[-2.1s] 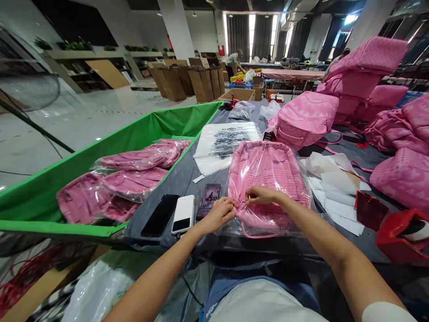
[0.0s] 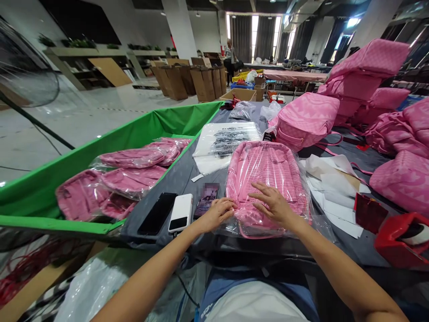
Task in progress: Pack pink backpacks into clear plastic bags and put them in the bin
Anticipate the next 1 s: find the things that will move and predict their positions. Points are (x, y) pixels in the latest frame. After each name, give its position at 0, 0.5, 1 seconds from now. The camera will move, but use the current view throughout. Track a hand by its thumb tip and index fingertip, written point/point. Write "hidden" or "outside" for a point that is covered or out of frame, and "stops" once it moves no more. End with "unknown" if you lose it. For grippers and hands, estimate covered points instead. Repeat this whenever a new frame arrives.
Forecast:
left hand: (235, 212)/(237, 212) (242, 225)/(246, 214) (242, 228)/(246, 215)
right hand: (251, 207)/(245, 200) (262, 228)/(256, 226) (289, 235)/(283, 231)

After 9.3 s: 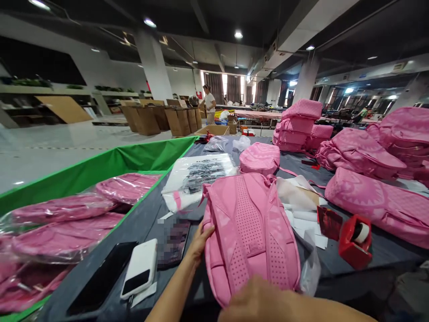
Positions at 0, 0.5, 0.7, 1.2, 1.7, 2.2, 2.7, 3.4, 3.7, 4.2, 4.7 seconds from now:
left hand: (216, 223)/(210, 218) (201, 230)/(202, 223) (181, 253)/(182, 241) (180, 250)/(176, 242) (194, 249)/(193, 238) (185, 254)/(184, 242) (182, 254)/(178, 243) (186, 233)/(183, 222) (188, 231)/(186, 219) (183, 231)/(180, 220) (167, 253)/(170, 242)
right hand: (236, 302)/(233, 301) (243, 262)/(237, 249) (245, 259)/(239, 247) (245, 258)/(239, 247) (243, 258)/(236, 248) stops

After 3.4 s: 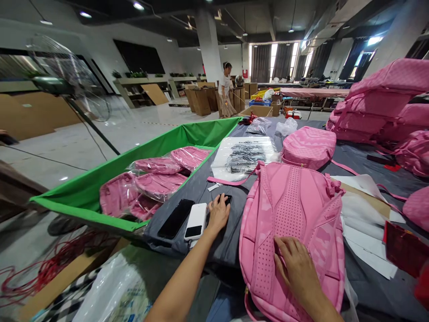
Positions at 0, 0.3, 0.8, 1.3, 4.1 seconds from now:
pink backpack: (292, 235) (292, 235) (292, 235) (292, 235) (293, 225)
left hand: (227, 205)/(225, 195) (228, 204)/(227, 194) (225, 203)/(223, 193) (212, 217)/(215, 208) (279, 155)/(274, 154)
right hand: (278, 252)/(273, 240) (279, 252)/(272, 240) (278, 253)/(272, 240) (278, 252)/(273, 240) (279, 194)/(282, 186)

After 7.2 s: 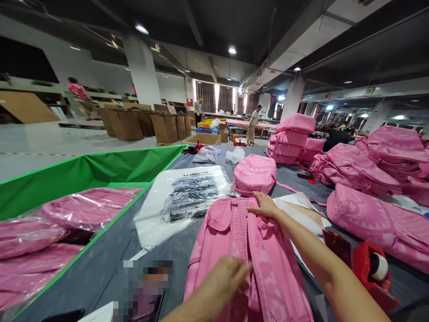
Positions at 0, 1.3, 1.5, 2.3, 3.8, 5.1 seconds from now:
pink backpack: (247, 264) (243, 287) (243, 276) (236, 250) (241, 258) (238, 286)
left hand: (253, 259)/(244, 280) (237, 221)/(230, 223) (250, 229)/(238, 216) (240, 227)/(240, 216) (242, 267)/(241, 244) (242, 232)/(243, 223)
right hand: (247, 210)/(250, 196) (247, 222)/(250, 217) (244, 217)/(249, 213) (255, 208)/(252, 201) outside (250, 241)/(249, 229)

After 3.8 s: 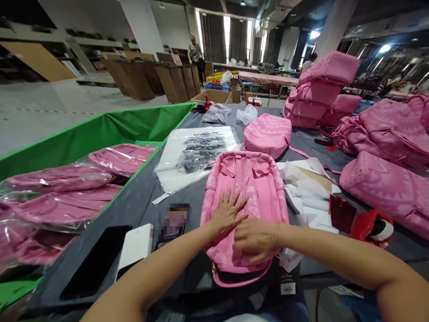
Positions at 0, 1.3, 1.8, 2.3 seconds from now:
pink backpack: (245, 210) (242, 229) (242, 217) (241, 206)
clear plastic bag with black print: (200, 154) (200, 154) (193, 151) (203, 139)
left hand: (246, 217)/(247, 199) (248, 190)/(249, 183) unknown
right hand: (243, 257)/(239, 255) (255, 198)/(255, 189) (204, 168)/(204, 166) (230, 124)/(228, 127)

